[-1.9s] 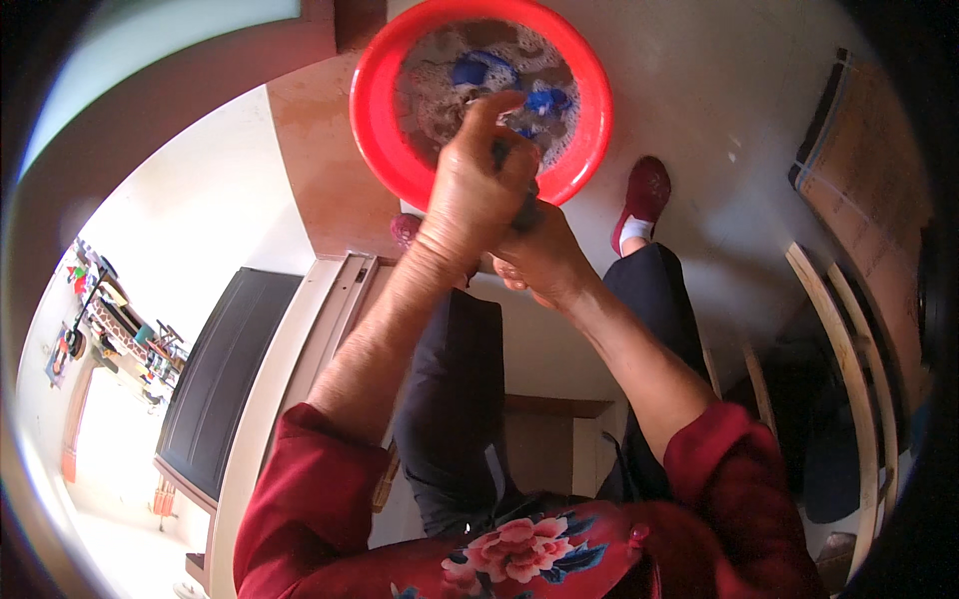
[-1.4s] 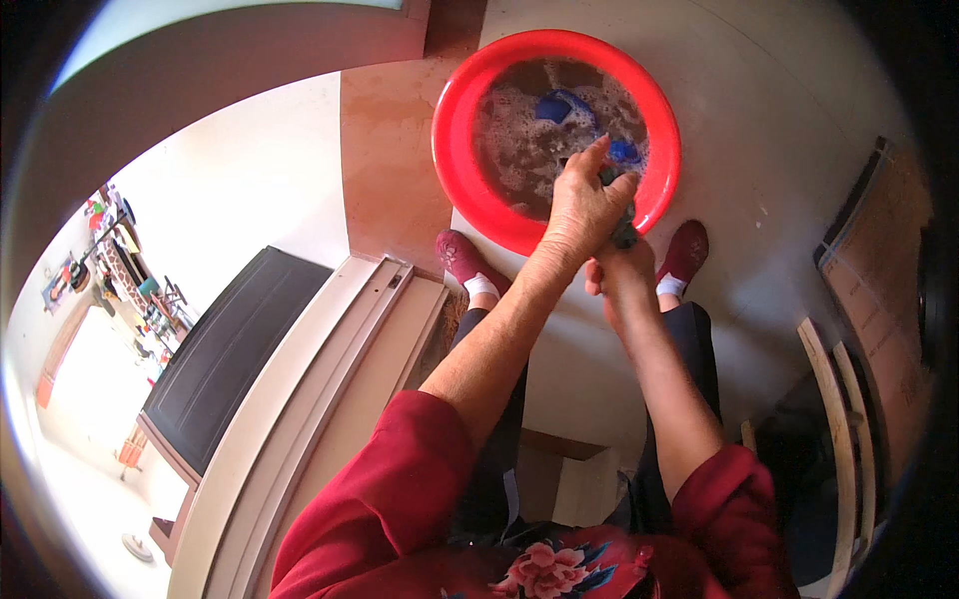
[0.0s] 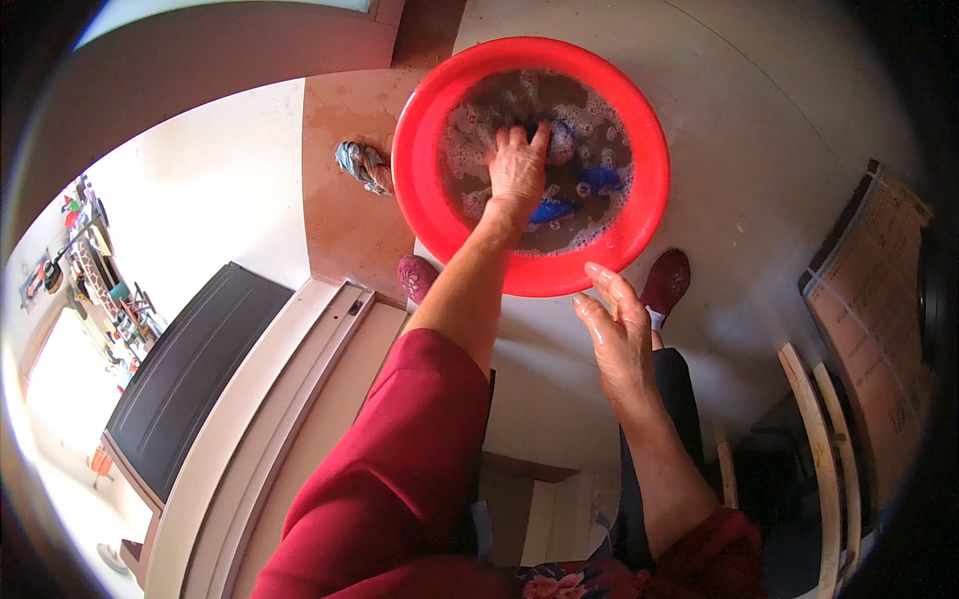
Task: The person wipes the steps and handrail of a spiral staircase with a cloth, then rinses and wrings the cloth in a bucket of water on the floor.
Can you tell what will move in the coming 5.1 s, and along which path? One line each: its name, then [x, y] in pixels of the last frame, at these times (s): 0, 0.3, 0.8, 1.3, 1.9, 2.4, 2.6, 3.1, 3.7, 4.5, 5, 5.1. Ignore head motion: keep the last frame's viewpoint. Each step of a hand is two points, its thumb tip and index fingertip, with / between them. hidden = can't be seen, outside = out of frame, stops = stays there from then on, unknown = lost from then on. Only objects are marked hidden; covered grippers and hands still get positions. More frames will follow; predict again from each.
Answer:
blue cloth: [562, 195] [548, 180] [554, 341] [562, 265] [537, 232] [568, 182] [584, 194] [570, 215] [539, 233] [412, 355] [524, 179] [496, 171]
left hand: [536, 160]/[542, 130] [532, 209]/[533, 188] [539, 461]/[553, 441] [595, 335]/[572, 340] [471, 165]/[470, 173] [457, 226]/[466, 185] [536, 241]/[535, 158] [517, 256]/[548, 221] [477, 260]/[479, 247] [288, 479]/[311, 468] [500, 218]/[523, 182] [495, 225]/[515, 192]
right hand: [578, 295]/[591, 264] [576, 284]/[588, 258] [590, 246]/[537, 259] [594, 258]/[552, 270] [574, 256]/[583, 224] [591, 243]/[608, 224] [567, 264]/[587, 249] [567, 293]/[579, 285] [546, 299]/[583, 283] [491, 396]/[497, 360] [534, 318]/[563, 262] [527, 317]/[554, 263]

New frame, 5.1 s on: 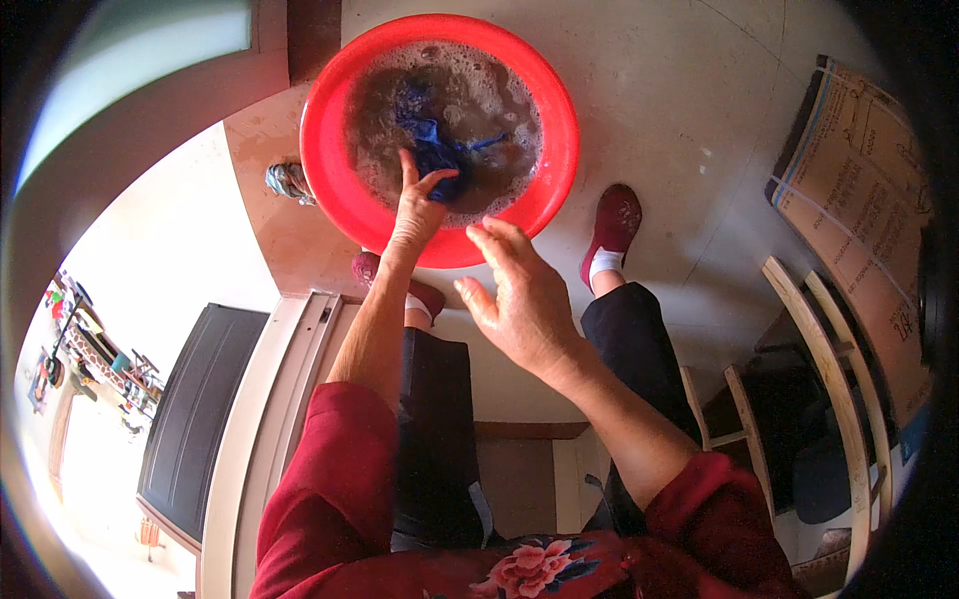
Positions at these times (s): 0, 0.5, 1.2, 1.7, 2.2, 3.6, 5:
blue cloth: [432, 147] [411, 304] [411, 179] [488, 197] [455, 144] [425, 300] [462, 217]
left hand: [440, 199]/[451, 163] [305, 466]/[352, 465] [294, 228]/[308, 210] [461, 271]/[475, 171] [428, 199]/[408, 145] [390, 386]/[354, 341] [450, 144]/[466, 150]
right hand: [465, 282]/[481, 224] [540, 176]/[511, 181] [506, 207]/[500, 197] [487, 203]/[480, 208] [511, 213]/[499, 217] [475, 196]/[455, 215] [453, 274]/[443, 269]

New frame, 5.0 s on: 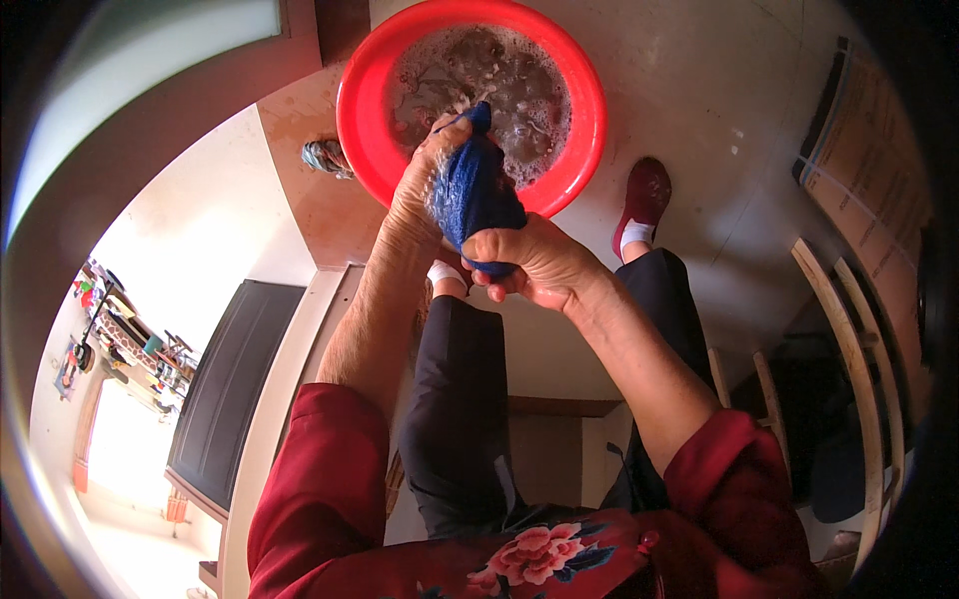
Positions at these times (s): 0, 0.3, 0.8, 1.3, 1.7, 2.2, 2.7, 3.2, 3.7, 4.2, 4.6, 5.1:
blue cloth: [479, 192] [479, 190] [503, 190] [482, 210] [523, 183] [476, 247] [508, 248] [517, 231] [540, 189] [560, 184] [548, 164] [523, 155]
grey-blue patterned rag: [325, 157] [325, 157] [325, 157] [325, 157] [325, 157] [325, 157] [325, 157] [325, 157] [325, 157] [339, 123] [365, 55] [294, 77]
left hand: [463, 123]/[481, 127] [481, 130]/[484, 127] [484, 139]/[466, 137] [356, 134]/[423, 111] [417, 157]/[494, 132] [465, 163]/[484, 190] [542, 180]/[532, 177] [533, 162]/[513, 169] [340, 179]/[307, 169] [368, 133]/[356, 119] [387, 76]/[377, 49] [323, 80]/[295, 67]
right hand: [473, 245]/[464, 242] [459, 257]/[466, 241] [487, 247]/[520, 186] [516, 210]/[475, 223] [615, 182]/[507, 191] [473, 300]/[459, 272] [466, 264]/[475, 253] [472, 242]/[487, 241] [535, 215]/[541, 186] [556, 214]/[567, 181] [542, 192]/[557, 162] [513, 183]/[536, 148]

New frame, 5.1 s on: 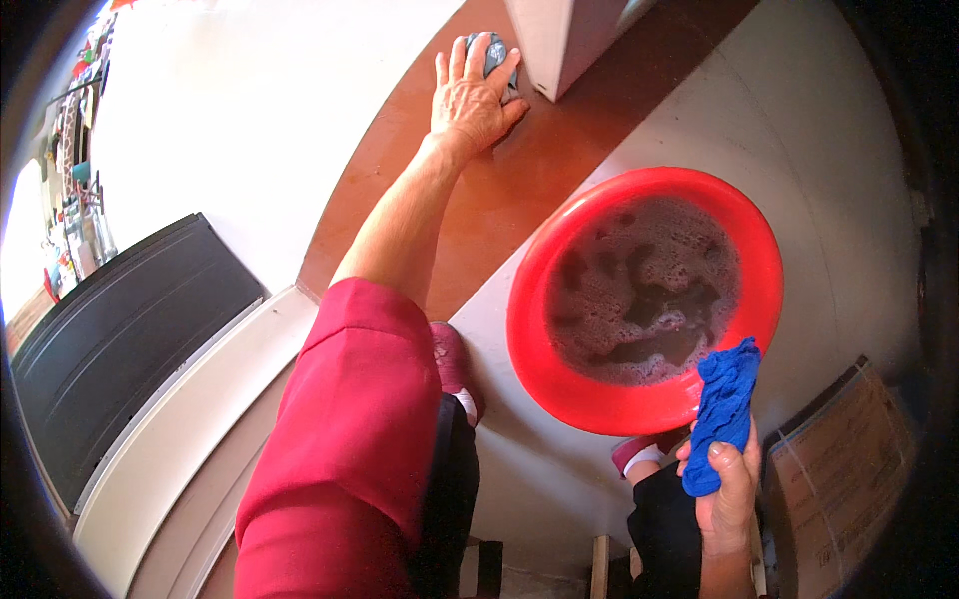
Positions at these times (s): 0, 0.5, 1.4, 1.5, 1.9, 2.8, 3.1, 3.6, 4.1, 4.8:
blue cloth: [722, 413] [722, 422] [709, 427] [710, 428] [708, 432] [707, 441] [705, 433] [562, 249] [516, 102] [542, 106]
grey-blue patterned rag: [491, 63] [322, 283] [441, 200] [423, 254] [352, 275] [412, 253] [528, 148] stops
left hand: [517, 101]/[513, 58] [349, 269]/[326, 265] [456, 240]/[472, 205] [436, 291]/[452, 255] [347, 262]/[333, 261] [420, 266]/[393, 214] [521, 238]/[484, 198] [512, 241]/[496, 208] [501, 141]/[491, 89] [359, 523]/[348, 493]
right hand: [718, 444]/[719, 404] [722, 455]/[720, 413] [705, 458]/[711, 409] [706, 458]/[713, 411] [705, 464]/[706, 420] [674, 468]/[676, 421] [649, 466]/[672, 413] [622, 501]/[676, 427] [629, 497]/[655, 446] [716, 506]/[777, 476]

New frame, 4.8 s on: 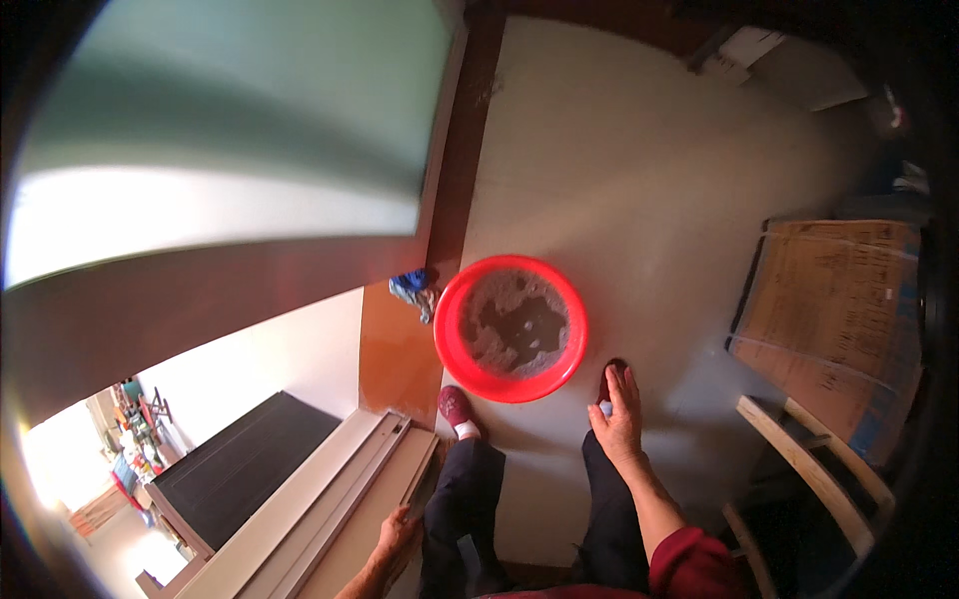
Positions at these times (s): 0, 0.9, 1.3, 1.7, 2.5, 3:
left hand: [418, 519]/[410, 507] [461, 564]/[452, 551] [448, 550]/[439, 536] [429, 536]/[422, 521] [465, 566]/[457, 555] [456, 568]/[453, 555]
right hand: [592, 409]/[608, 369] [731, 436]/[739, 412] [731, 426]/[737, 403] [711, 407]/[705, 403] [743, 326]/[732, 324] [687, 362]/[684, 357]

